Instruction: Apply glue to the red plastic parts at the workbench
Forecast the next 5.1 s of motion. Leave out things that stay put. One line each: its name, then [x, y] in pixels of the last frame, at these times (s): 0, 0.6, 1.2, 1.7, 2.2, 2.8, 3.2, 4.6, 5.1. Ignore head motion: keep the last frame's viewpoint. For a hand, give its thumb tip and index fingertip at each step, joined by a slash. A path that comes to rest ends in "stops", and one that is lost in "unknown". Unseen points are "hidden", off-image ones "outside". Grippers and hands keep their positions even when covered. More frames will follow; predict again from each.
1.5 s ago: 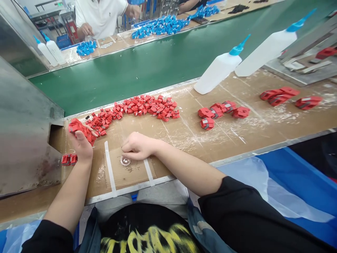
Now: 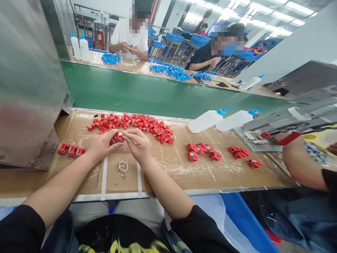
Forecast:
thin wooden glue stick: [124, 165] [124, 165] [124, 165] [124, 165] [124, 165] [124, 165] [124, 165] [130, 143] [130, 142]
red plastic housing with grey stripe: [118, 137] [117, 134] [118, 136] [129, 132] [129, 137] [171, 153] [186, 148] stops
red plastic housing with grey stripe: hidden [113, 147] [112, 141] [110, 136] [114, 136] [118, 141] [118, 139] [122, 144] [121, 143]
left hand: [122, 142]/[118, 134] [117, 135]/[121, 133] [119, 141]/[117, 128] [116, 130]/[118, 126] [121, 139]/[119, 132] [125, 146]/[122, 133] [124, 145]/[120, 134] [123, 148]/[124, 138] [123, 148]/[124, 137]
right hand: [125, 136]/[121, 133] [121, 141]/[118, 127] [131, 131]/[123, 125] [125, 137]/[127, 130] [129, 144]/[126, 132] [166, 153]/[169, 148] [128, 158]/[137, 160] [133, 140]/[139, 149] [134, 140]/[139, 149]

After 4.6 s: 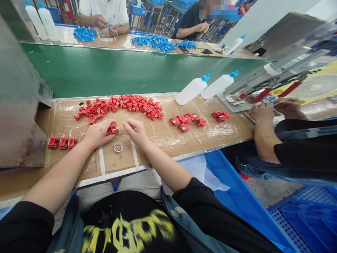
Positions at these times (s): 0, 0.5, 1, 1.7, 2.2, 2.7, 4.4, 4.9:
thin wooden glue stick: [121, 126] [121, 125] [122, 130] [118, 147] stops
red plastic housing with grey stripe: [113, 129] [113, 128] [110, 125] [93, 118] [104, 123] [105, 123] [126, 114] [155, 128]
left hand: [115, 133]/[115, 123] [115, 132]/[114, 122] [115, 129]/[111, 120] [104, 118]/[98, 113] [114, 126]/[107, 118] [115, 128]/[112, 119] unknown
right hand: [123, 122]/[130, 130] [124, 121]/[131, 130] [124, 128]/[132, 134] [112, 113]/[112, 110] [116, 111]/[113, 106] [111, 122]/[106, 119] [113, 122]/[113, 114] [154, 129]/[152, 123]

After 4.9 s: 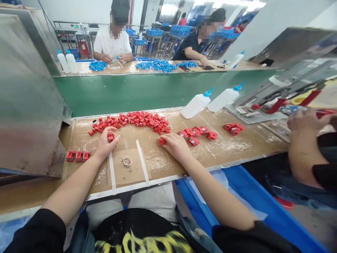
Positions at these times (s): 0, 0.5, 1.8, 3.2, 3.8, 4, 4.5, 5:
thin wooden glue stick: [125, 160] [125, 160] [126, 156] [127, 140] [131, 157] stops
red plastic housing with grey stripe: [162, 142] hidden [185, 140] stops
red plastic housing with grey stripe: [111, 136] [115, 140] [117, 139] [120, 142] [105, 133] [92, 131] [99, 132] [116, 135]
left hand: [118, 136]/[115, 129] [123, 144]/[119, 134] [126, 145]/[120, 137] [126, 147]/[122, 140] [115, 131]/[105, 127] [98, 126]/[90, 127] [108, 130]/[98, 128] [123, 139]/[118, 132]
right hand: [161, 142]/[160, 136] [165, 141]/[161, 138] [129, 159]/[138, 157] [128, 135]/[138, 140] [128, 152]/[141, 149] [121, 141]/[130, 145] [113, 136]/[115, 134] [129, 126]/[126, 124]

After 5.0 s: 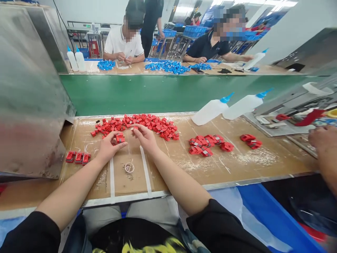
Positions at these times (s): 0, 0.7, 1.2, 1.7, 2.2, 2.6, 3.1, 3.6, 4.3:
red plastic housing with grey stripe: [120, 138] [121, 142] [124, 142] [130, 137] [132, 137] [136, 138] [141, 141] [144, 146] [133, 145]
left hand: [127, 144]/[121, 136] [126, 146]/[124, 135] [126, 147]/[127, 136] [126, 145]/[127, 129] [124, 143]/[125, 130] [125, 141]/[128, 132] [121, 136]/[127, 140] [130, 152]/[126, 143] [127, 151]/[125, 146]
right hand: [134, 130]/[130, 127] [125, 142]/[119, 139] [124, 143]/[119, 140] [125, 144]/[122, 136] [127, 145]/[122, 138] [126, 145]/[124, 136] [124, 149]/[123, 132] [123, 159]/[120, 136] [123, 157]/[120, 141]

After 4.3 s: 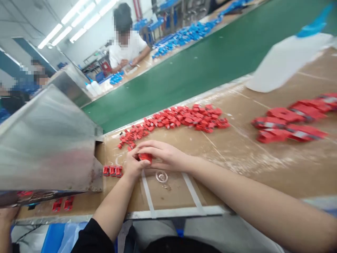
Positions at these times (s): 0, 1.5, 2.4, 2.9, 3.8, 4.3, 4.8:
thin wooden glue stick: [162, 175] [162, 176] [154, 155] [154, 154] [163, 175] stops
red plastic housing with grey stripe: [145, 157] [245, 138] stops
red plastic housing with grey stripe: hidden [148, 145] [156, 157] [156, 156] [153, 151] [168, 166] [148, 150]
left hand: [147, 162]/[148, 155] [148, 150]/[145, 143] [155, 164]/[156, 155] [155, 163]/[155, 156] [155, 155]/[149, 146] [161, 182]/[151, 165] [146, 160]/[135, 150]
right hand: [146, 168]/[137, 154] [159, 175]/[172, 171] [153, 150]/[168, 155] [153, 150]/[168, 154] [159, 172]/[174, 170] [129, 152]/[132, 151] [139, 154]/[141, 155]

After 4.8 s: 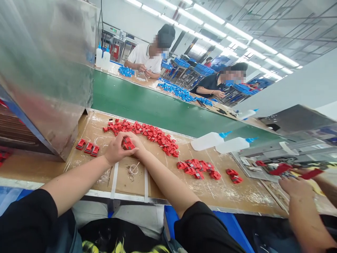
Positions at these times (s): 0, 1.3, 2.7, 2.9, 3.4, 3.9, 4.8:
thin wooden glue stick: [136, 167] [136, 167] [136, 167] [136, 167] [136, 167] [132, 165] [141, 145]
red plastic housing with grey stripe: [127, 143] [133, 142] [180, 164] [187, 163] stops
bunch of red plastic housings: [3, 156] hidden outside [12, 169] [114, 160] [144, 140] [141, 146]
left hand: [137, 150]/[130, 137] [138, 148]/[141, 137] outside [24, 168]/[15, 163] [102, 143]/[110, 155] [141, 134]/[136, 134] [134, 149]/[135, 142]
right hand: [122, 142]/[122, 144] [140, 145]/[136, 137] [173, 160]/[177, 147] [151, 146]/[151, 137] [137, 161]/[145, 162] [138, 165]/[148, 168] [152, 143]/[154, 152]

